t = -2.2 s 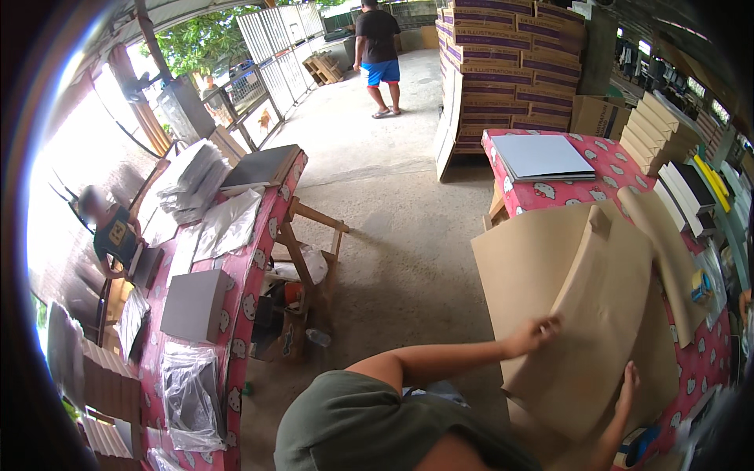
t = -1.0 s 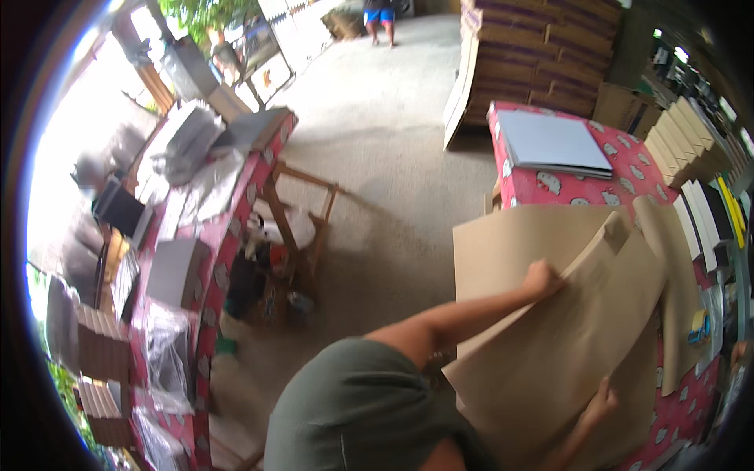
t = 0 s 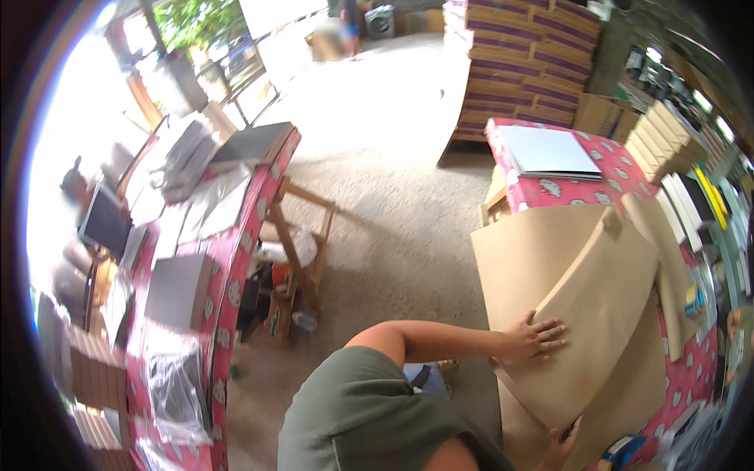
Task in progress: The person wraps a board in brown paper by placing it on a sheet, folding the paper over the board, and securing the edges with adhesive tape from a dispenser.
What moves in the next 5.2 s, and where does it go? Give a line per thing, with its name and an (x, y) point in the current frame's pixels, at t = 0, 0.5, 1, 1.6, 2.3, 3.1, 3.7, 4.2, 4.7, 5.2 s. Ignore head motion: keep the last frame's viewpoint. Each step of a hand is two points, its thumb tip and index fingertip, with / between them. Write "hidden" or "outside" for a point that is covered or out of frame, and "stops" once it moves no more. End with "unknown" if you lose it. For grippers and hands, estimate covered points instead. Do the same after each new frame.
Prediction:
board wrapped in brown paper: (583, 316) (589, 325) (581, 291) stops
clear plastic bag: (295, 245) (295, 245) (295, 245) (309, 238) (326, 210) (388, 154) (362, 150) (365, 168) (358, 215) (352, 284)
left hand: (545, 358)/(562, 339) (549, 369)/(561, 347) (357, 234)/(347, 254) (309, 249)/(313, 252) (353, 207)/(358, 204) (378, 171)/(384, 167) (354, 151)/(354, 154) (349, 157)/(348, 158) (359, 205)/(361, 203) (339, 284)/(344, 279)
right hand: (566, 421)/(570, 416) (566, 436)/(589, 427) (435, 316)/(437, 303) (361, 249)/(363, 245) (369, 227)/(367, 210) (447, 136)/(440, 129) (387, 143)/(387, 136) (396, 168)/(393, 157) (359, 229)/(359, 225) (348, 301)/(349, 298)

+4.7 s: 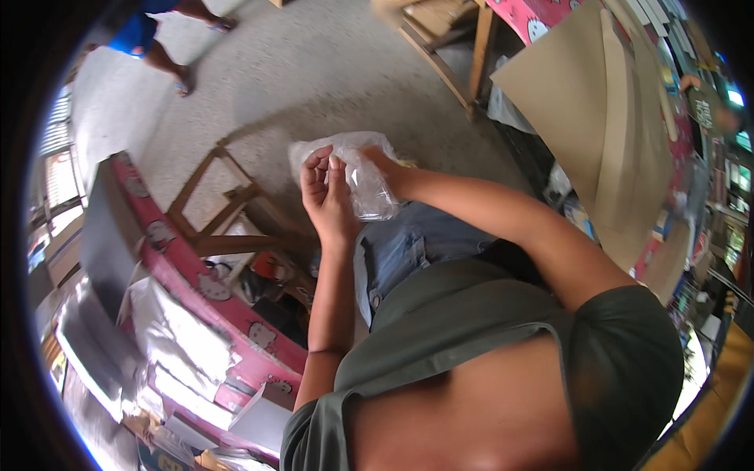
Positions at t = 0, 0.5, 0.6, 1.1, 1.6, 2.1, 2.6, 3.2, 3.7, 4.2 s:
clear plastic bag: (353, 173) (357, 210) (348, 210) (217, 231) (232, 227) (249, 216) stops
white plastic bag: (507, 106) (507, 106) (507, 106) (519, 94) (355, 101) (308, 97) (268, 40) (188, 12) hidden hidden
left hand: (342, 159)/(338, 152) (345, 225)/(341, 214) (324, 224)/(320, 216) (249, 238)/(233, 244) (259, 241)/(252, 230) (271, 174)/(269, 183) (251, 92)/(225, 85) (163, 61)/(143, 68) (310, 18)/(304, 15) (600, 132)/(586, 123)
right hand: (348, 176)/(339, 169) (381, 236)/(371, 229) (384, 231)/(375, 224) (502, 108)/(512, 114) (386, 133)/(387, 132) (374, 86)/(347, 72) (346, 28)/outside (236, 1)/outside (564, 138)/(561, 129) (640, 176)/(634, 181)

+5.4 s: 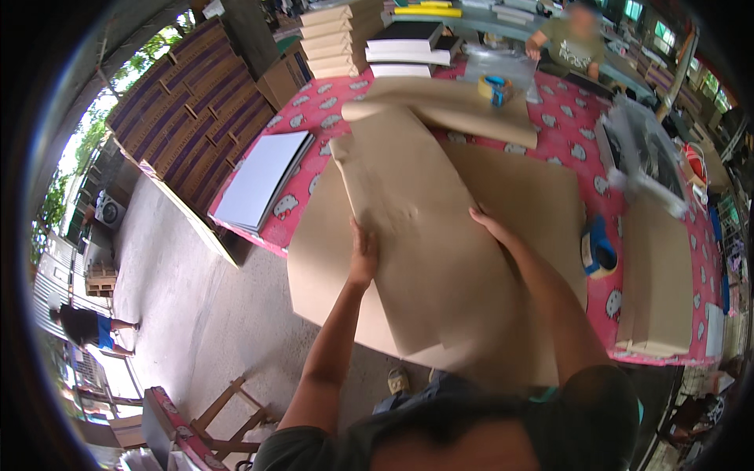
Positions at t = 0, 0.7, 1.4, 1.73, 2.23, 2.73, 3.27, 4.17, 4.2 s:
board wrapped in brown paper: (422, 230) (425, 235) (425, 241) (423, 236) (427, 233) (429, 239) (425, 240) (421, 245) (421, 245)
left hand: (369, 235)/(359, 219) (425, 234)/(426, 208) (397, 316)/(427, 270) (402, 305)/(420, 282) (409, 298)/(370, 261) (396, 295)/(364, 282) (418, 336)/(419, 328) (471, 357)/(473, 360) (462, 355)/(463, 358)
right hand: (470, 215)/(474, 205) (447, 293)/(463, 268) (399, 346)/(412, 324) (444, 308)/(449, 296) (504, 261)/(510, 238) (484, 258)/(498, 227) (502, 317)/(498, 307) (495, 331)/(496, 345) (500, 324)/(501, 336)

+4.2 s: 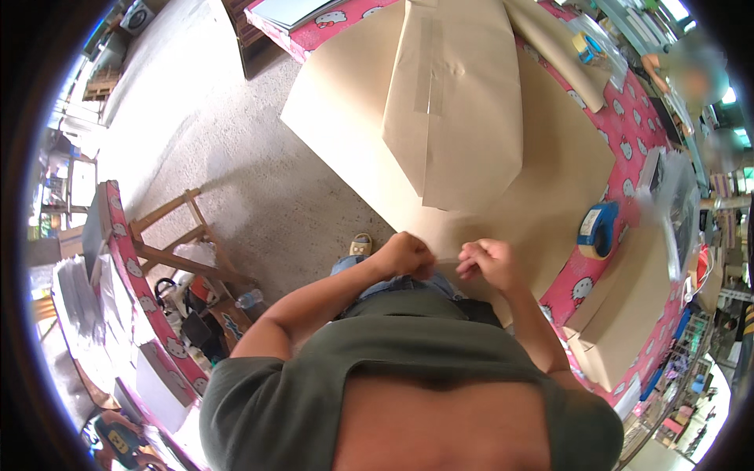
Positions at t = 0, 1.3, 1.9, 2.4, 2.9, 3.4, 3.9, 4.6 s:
board wrapped in brown paper: (454, 100) (462, 102) (461, 100) (454, 75) (449, 74) (456, 74) (451, 78) (443, 63)
left hand: (429, 232)/(428, 237) (448, 156)/(468, 111) (447, 154)/(469, 111) (464, 153)/(463, 117) (461, 150)/(449, 142) (445, 148)/(394, 96) (444, 145)/(386, 97) (341, 108)/(331, 61)
right hand: (486, 222)/(478, 235) (484, 167)/(508, 130) (471, 213)/(492, 187) (476, 151)/(478, 149) (466, 146)/(484, 128) (458, 139)/(488, 116) (534, 106)/(533, 112) (440, 109)/(462, 116)

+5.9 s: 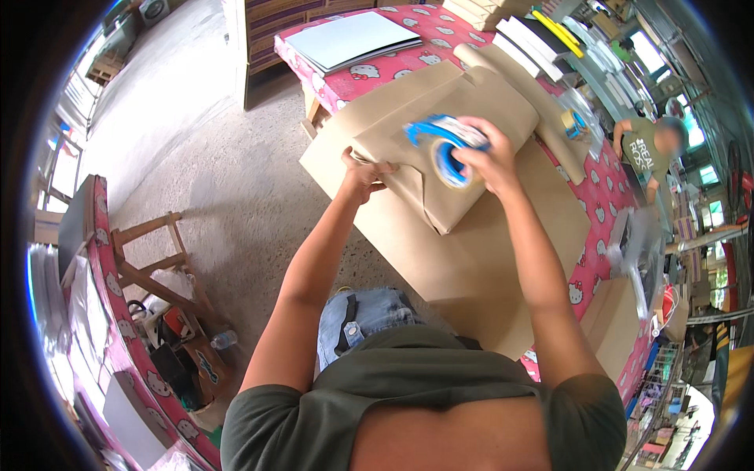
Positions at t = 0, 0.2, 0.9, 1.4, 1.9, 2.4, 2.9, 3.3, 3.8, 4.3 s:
board wrapped in brown paper: (454, 135) (459, 135) (445, 146) (458, 141) (462, 138) (464, 135) (442, 132) (458, 153) (478, 167) (468, 161)
blue tape dispenser: (448, 147) (403, 141) (487, 225) (508, 227) (580, 297) stops
left hand: (394, 168)/(351, 150) (398, 167)/(353, 149) (393, 167)/(355, 142) (434, 164)/(415, 134) (422, 166)/(404, 135) (437, 195)/(434, 155) (416, 213)/(450, 181) (433, 140)/(416, 114) (491, 198)/(506, 188) (473, 156)/(481, 135)
right hand: (460, 152)/(460, 122) (411, 133)/(410, 109) (494, 226)/(486, 198) (491, 209)/(494, 213) (561, 295)/(586, 288) (557, 240)/(582, 235) (403, 100)/(411, 93) (498, 124)/(509, 131) (503, 245)/(522, 230) (468, 239)/(487, 225)

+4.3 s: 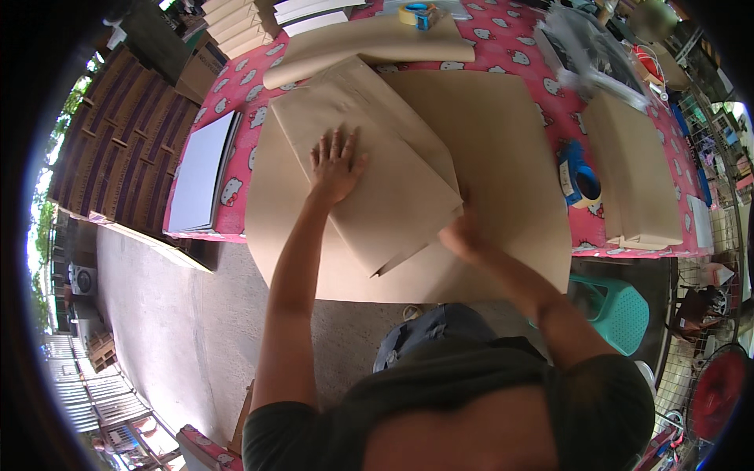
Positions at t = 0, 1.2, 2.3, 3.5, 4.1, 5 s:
board wrapped in brown paper: (365, 162) (374, 158) (363, 153) (341, 159) (345, 156) (362, 158)
left hand: (363, 156)/(351, 131) (365, 229)/(322, 183) (370, 213)/(319, 184) (345, 183)/(350, 187) (350, 184)/(354, 186) (328, 212)/(340, 214)
right hand: (435, 217)/(438, 190) (460, 163)/(465, 139) (436, 159)/(430, 130) (377, 163)/(379, 170) (405, 138)/(404, 152) (422, 180)/(422, 181)

